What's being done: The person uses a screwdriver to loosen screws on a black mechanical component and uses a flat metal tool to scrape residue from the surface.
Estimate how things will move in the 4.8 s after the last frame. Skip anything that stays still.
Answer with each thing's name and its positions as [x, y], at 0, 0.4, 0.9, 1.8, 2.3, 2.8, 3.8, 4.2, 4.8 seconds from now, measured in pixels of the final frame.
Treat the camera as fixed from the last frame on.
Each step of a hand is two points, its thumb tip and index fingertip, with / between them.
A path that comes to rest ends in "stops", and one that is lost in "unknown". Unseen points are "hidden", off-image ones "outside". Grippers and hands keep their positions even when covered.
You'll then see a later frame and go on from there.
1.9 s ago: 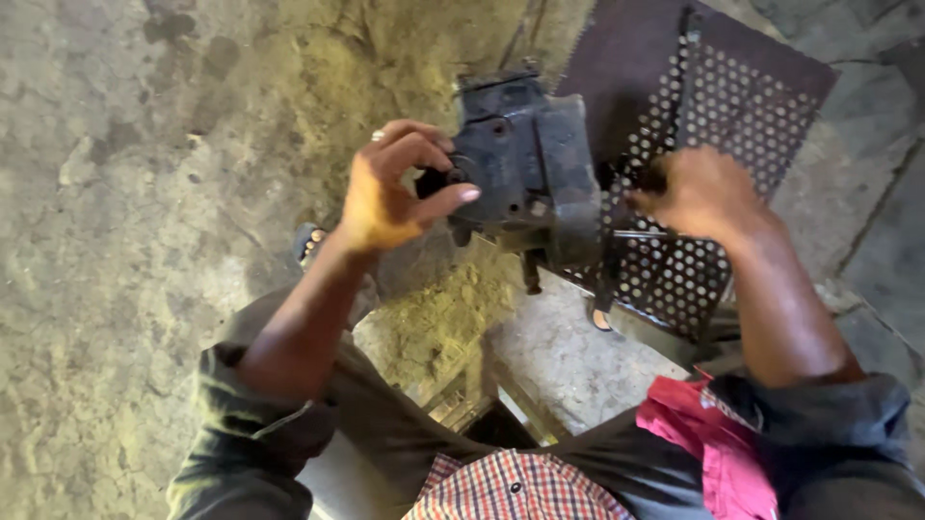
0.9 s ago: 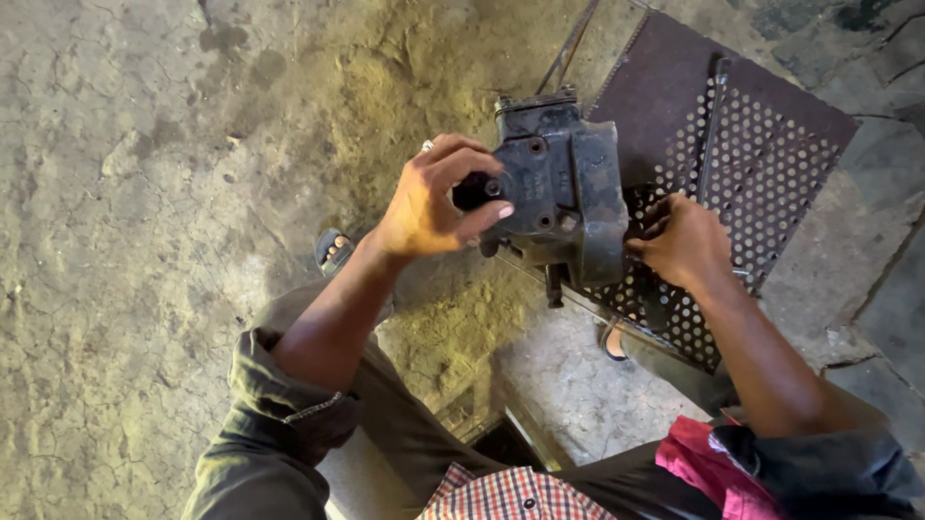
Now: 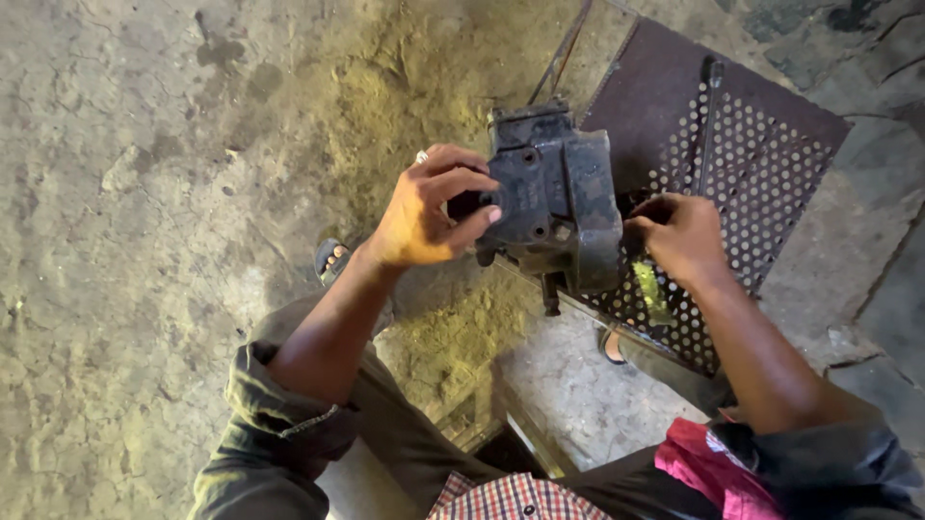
flat metal scraper blade: [646, 285] [646, 283] [687, 182] [853, 92] [595, 131] [566, 121] [515, 146] [537, 133] [528, 134]
left hand: [494, 214]/[489, 188] [490, 188]/[469, 180] [487, 168]/[471, 139] [607, 162]/[621, 155] [603, 178]/[592, 129] [553, 176]/[532, 124] [511, 178]/[505, 168] [549, 184]/[520, 121] [519, 173]/[514, 142]
right hand: [635, 222]/[633, 217] [630, 226]/[623, 223] [738, 138]/[741, 146] [801, 119]/[793, 120] [566, 204]/[577, 196] [535, 178]/[548, 186] [513, 188]/[534, 175] [527, 186]/[537, 188] [516, 181]/[531, 177]

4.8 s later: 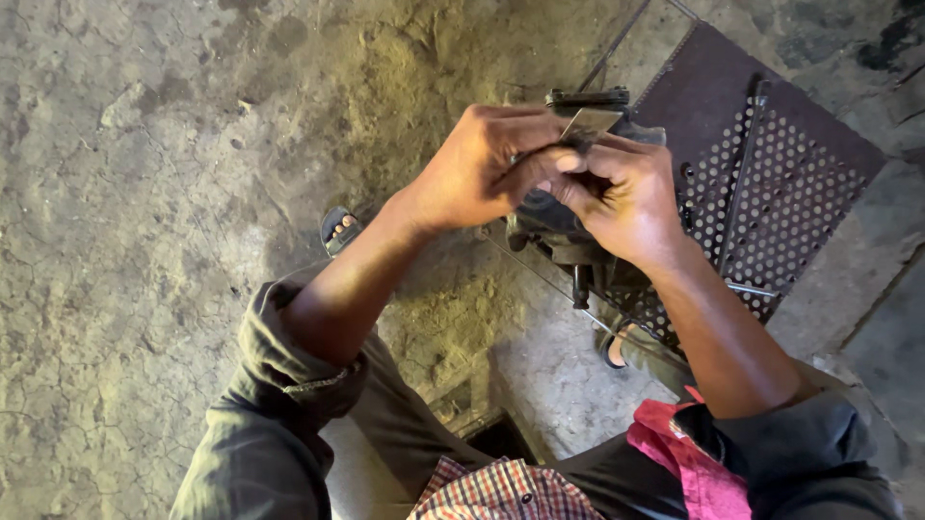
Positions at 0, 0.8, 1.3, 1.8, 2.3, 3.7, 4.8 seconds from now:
left hand: [569, 170]/[568, 138] [564, 164]/[573, 133] [590, 167]/[570, 120] [581, 164]/[572, 126] [558, 174]/[580, 137] [596, 166]/[568, 120] [588, 151]/[564, 82]

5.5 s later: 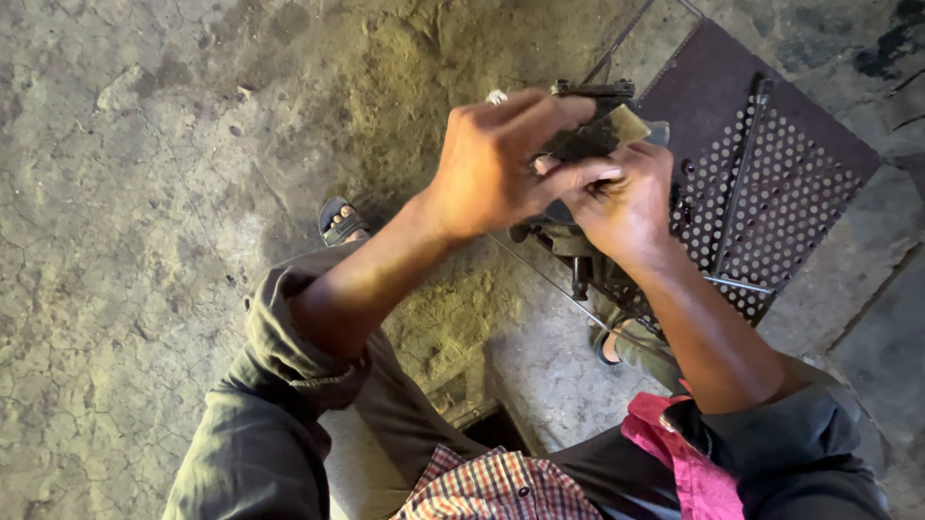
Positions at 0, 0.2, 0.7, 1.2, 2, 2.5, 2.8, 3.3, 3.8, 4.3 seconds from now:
flat metal scraper blade: [596, 136] [593, 130] [581, 124] [587, 111] [580, 114] [577, 119] [587, 117] stops
left hand: [608, 173]/[590, 107] [604, 171]/[588, 112] [582, 156]/[573, 140] [583, 140]/[575, 125] [574, 139]/[595, 108] [590, 142]/[572, 83] [575, 142]/[581, 123] [590, 153]/[583, 85] [588, 158]/[585, 114] [577, 150]/[589, 100]
right hand: [562, 174]/[562, 169] [558, 170]/[572, 167] [565, 167]/[587, 171] [554, 167]/[585, 149] [559, 161]/[581, 157] [559, 172]/[577, 172] [558, 159]/[581, 159] [561, 162]/[583, 168] [564, 158]/[582, 163] [554, 163]/[566, 160]

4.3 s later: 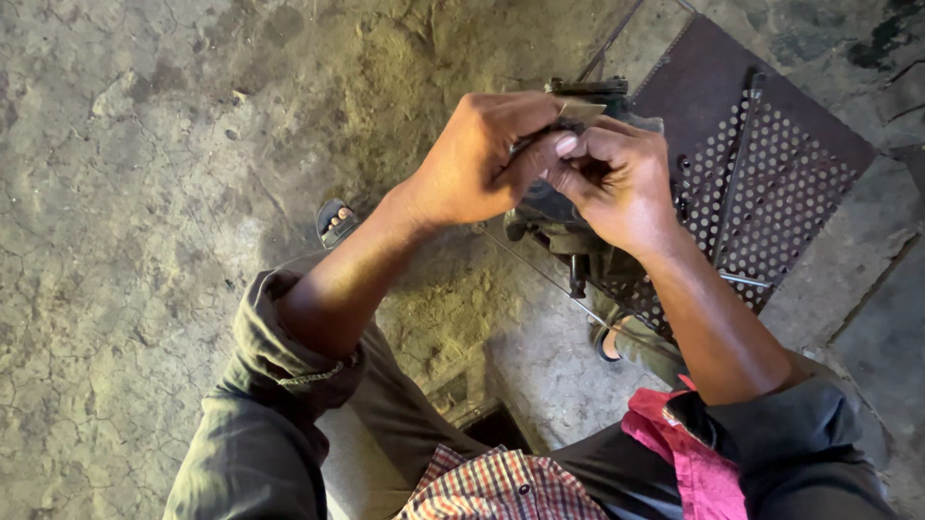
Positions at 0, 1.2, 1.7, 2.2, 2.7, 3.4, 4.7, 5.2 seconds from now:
flat metal scraper blade: [575, 117] [568, 117] [572, 115] [575, 118] [629, 155] [676, 125] [587, 140] [569, 138]
left hand: [568, 147]/[579, 97] [590, 155]/[571, 101] [575, 145]/[591, 96] [591, 152]/[572, 70] [525, 194]/[545, 91] [547, 228]/[527, 120] [546, 233]/[538, 131] [546, 230]/[539, 129]
right hand: [547, 160]/[558, 157] [549, 166]/[548, 173] [538, 170]/[561, 159] [550, 166]/[552, 171] [560, 149]/[565, 142] [609, 125]/[614, 121] [548, 166]/[569, 142] [537, 163]/[554, 141]

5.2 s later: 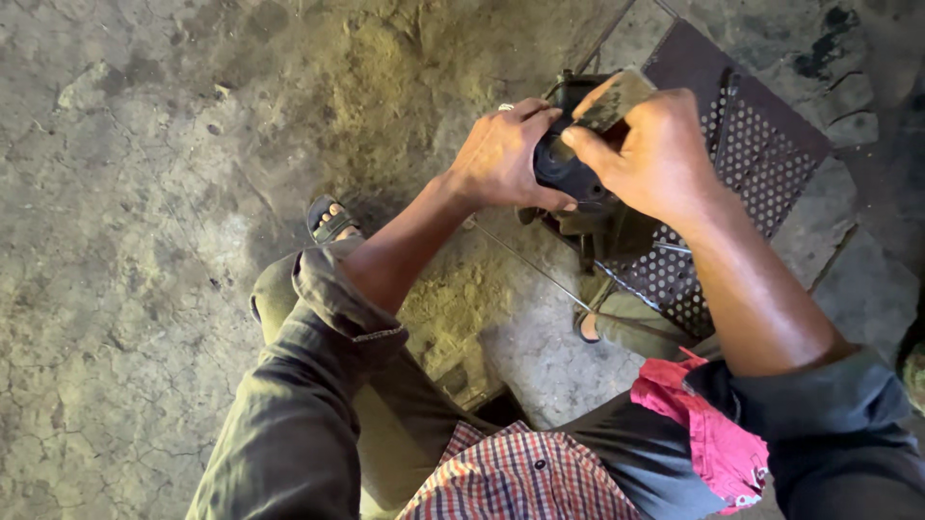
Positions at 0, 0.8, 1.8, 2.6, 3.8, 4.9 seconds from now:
flat metal scraper blade: [603, 113] [597, 116] [621, 114] [627, 95] [616, 90] [628, 103]
right hand: [572, 136]/[587, 116] [571, 143]/[575, 125] [571, 154]/[595, 124] [585, 132]/[596, 113] [583, 134]/[571, 120] [582, 127]/[600, 99]

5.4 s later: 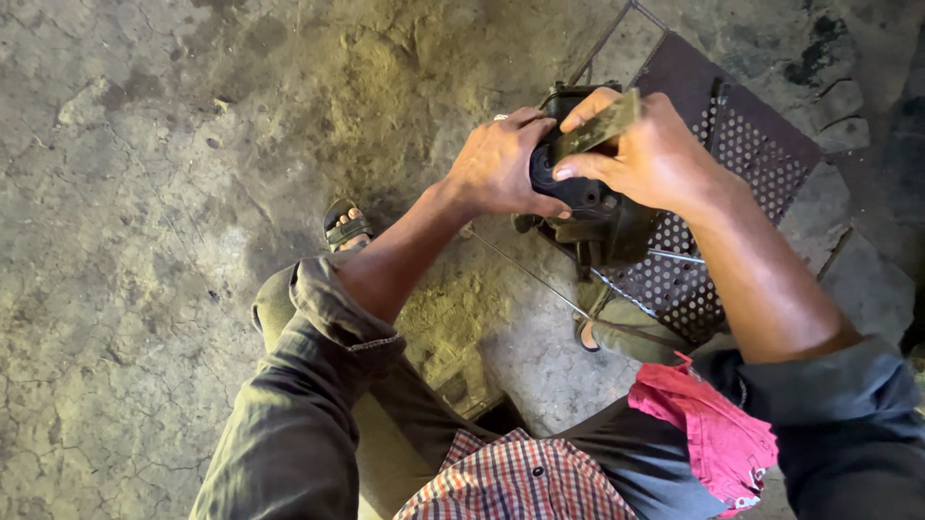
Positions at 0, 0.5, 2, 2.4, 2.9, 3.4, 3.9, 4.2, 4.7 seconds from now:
flat metal scraper blade: [597, 127] [565, 108] [616, 142] [612, 145] [591, 144] [596, 88] [633, 92] [625, 160] [619, 158]
right hand: [558, 168]/[573, 128] [536, 159]/[559, 127] [583, 169]/[577, 143] [582, 171]/[567, 148] [569, 170]/[564, 143] [559, 131]/[584, 148] [583, 133]/[592, 130] [598, 182]/[584, 154] [593, 180]/[570, 160]

